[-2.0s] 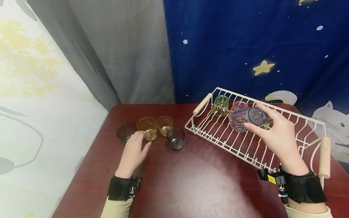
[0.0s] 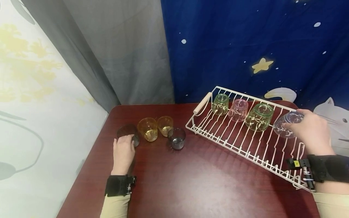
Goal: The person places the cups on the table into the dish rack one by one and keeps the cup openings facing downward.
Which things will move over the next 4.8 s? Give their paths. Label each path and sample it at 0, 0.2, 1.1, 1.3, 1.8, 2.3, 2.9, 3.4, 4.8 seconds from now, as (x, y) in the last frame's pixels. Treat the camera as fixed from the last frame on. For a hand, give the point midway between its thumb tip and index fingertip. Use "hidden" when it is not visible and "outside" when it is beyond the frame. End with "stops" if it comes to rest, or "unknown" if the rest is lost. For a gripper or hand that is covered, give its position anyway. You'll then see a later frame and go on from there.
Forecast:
large dark gray glass cup: (128, 134) (129, 134) (130, 135) (130, 135) (128, 135) (126, 135) (125, 136) (133, 135) (184, 138)
left hand: (135, 139) (136, 138) (137, 139) (137, 139) (134, 139) (131, 138) (128, 141) (133, 141) (177, 144)
right hand: (296, 117) (296, 120) (291, 121) (292, 121) (293, 113) (272, 112) (258, 118) (238, 122) (206, 138)

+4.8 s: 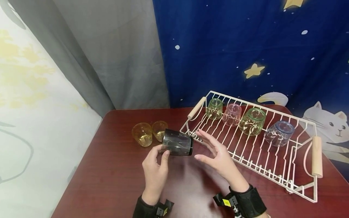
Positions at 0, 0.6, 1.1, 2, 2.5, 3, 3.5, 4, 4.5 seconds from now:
large dark gray glass cup: (178, 143) (180, 144) (182, 144) (191, 129) (199, 120) (202, 121) (202, 124) (200, 126) (200, 126)
left hand: (170, 149) (174, 150) (176, 151) (175, 148) (174, 146) (177, 148) stops
right hand: (200, 143) (193, 144) (195, 143) (200, 123) (204, 111) (205, 115) (205, 118) stops

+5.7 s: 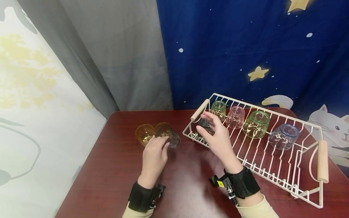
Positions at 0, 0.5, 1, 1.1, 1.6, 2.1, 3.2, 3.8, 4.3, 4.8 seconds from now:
small dark gray glass cup: (171, 138) (176, 137) (185, 140) (186, 140) (187, 139) (191, 136) (216, 126) (229, 127) (228, 132) (226, 136)
left hand: (172, 140) (175, 142) (180, 146) (181, 146) (182, 146) (184, 146) (161, 134) (155, 137) stops
right hand: (204, 119) (200, 132) (195, 139) (195, 140) (195, 139) (202, 135) (220, 123) (233, 124) (231, 128) (229, 131)

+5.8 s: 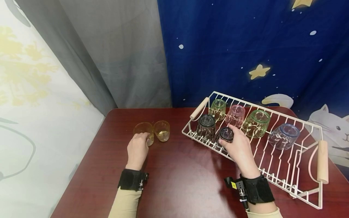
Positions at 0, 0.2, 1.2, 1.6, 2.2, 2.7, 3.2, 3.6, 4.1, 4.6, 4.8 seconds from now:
large yellow glass cup: (144, 133) (144, 132) (139, 129) (141, 126) (153, 127) (170, 131) (181, 135) (187, 138) (189, 138) (190, 137) (193, 137)
left hand: (152, 137) (151, 137) (144, 132) (143, 130) (151, 132) (163, 138) (174, 143) (179, 146) (181, 147) stops
right hand: (228, 132) (228, 132) (227, 127) (222, 125) (212, 131) (202, 137) (198, 139) (198, 138) (198, 138) (201, 135) (203, 134)

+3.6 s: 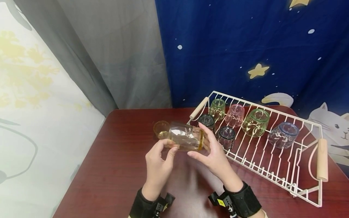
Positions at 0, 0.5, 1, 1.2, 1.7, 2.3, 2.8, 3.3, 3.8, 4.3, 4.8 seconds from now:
large yellow glass cup: (186, 137) (187, 137) (189, 136) (192, 136) (200, 135) (222, 131) (233, 130) (246, 132) (253, 134) (252, 140) (248, 144)
left hand: (178, 146) (180, 146) (181, 145) (183, 146) (184, 144) (173, 134) (169, 134) stops
right hand: (197, 138) (198, 137) (200, 135) (202, 133) (209, 132) (227, 125) (239, 123) (251, 124) (259, 126) (257, 130) (252, 135)

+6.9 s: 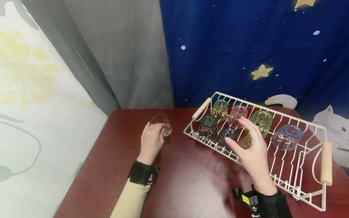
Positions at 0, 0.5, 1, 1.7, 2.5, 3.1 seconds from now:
small yellow glass cup: (161, 124) (163, 124) (173, 128) (190, 139) (191, 140) (194, 140)
left hand: (167, 128) (167, 127) (173, 132) (183, 144) (185, 148) (186, 147)
right hand: (236, 129) (218, 132) (204, 137) (198, 140) (199, 141) (201, 138)

